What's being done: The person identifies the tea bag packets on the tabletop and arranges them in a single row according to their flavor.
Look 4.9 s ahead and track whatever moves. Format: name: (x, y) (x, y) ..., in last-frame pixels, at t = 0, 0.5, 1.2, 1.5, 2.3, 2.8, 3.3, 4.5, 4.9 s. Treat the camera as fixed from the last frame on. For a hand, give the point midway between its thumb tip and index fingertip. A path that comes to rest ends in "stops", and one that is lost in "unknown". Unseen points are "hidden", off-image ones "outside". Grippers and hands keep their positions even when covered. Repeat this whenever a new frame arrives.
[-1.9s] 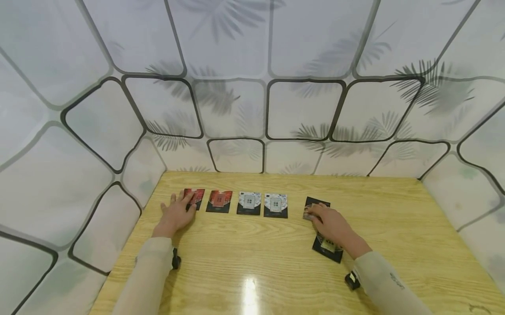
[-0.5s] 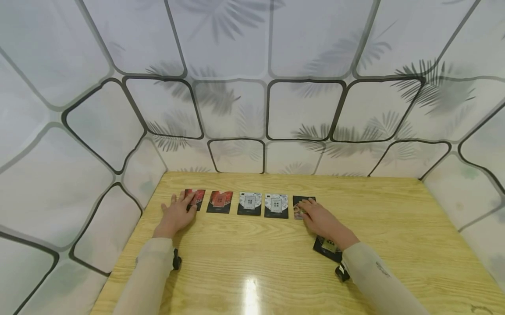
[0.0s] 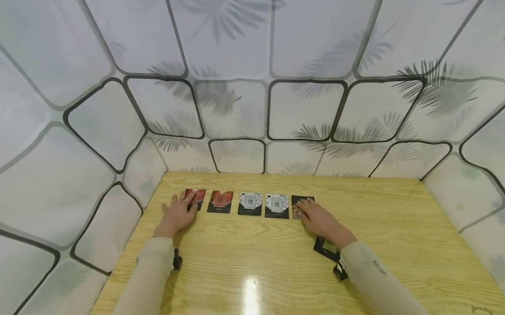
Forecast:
right hand: (298, 209) (296, 210) (311, 213) (321, 218) (329, 231) (334, 230) (329, 228) (316, 220) (305, 207)

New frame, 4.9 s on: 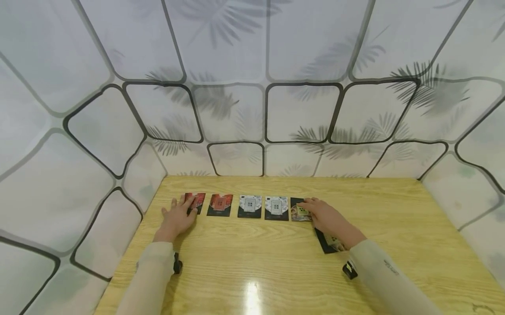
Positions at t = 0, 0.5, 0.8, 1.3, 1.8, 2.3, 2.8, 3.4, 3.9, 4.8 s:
right hand: (304, 209) (308, 208) (309, 207) (304, 209) (303, 207) (301, 205) (301, 205) (314, 209) (324, 221) (328, 228)

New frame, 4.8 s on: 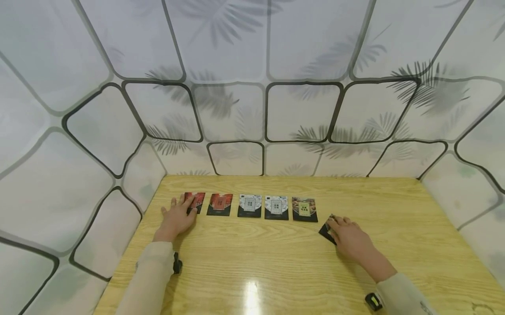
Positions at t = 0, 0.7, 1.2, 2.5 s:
black tea packet with yellow label: (335, 231) (336, 219) (334, 215) (330, 211)
right hand: (328, 228) (333, 217) (323, 213) (321, 208)

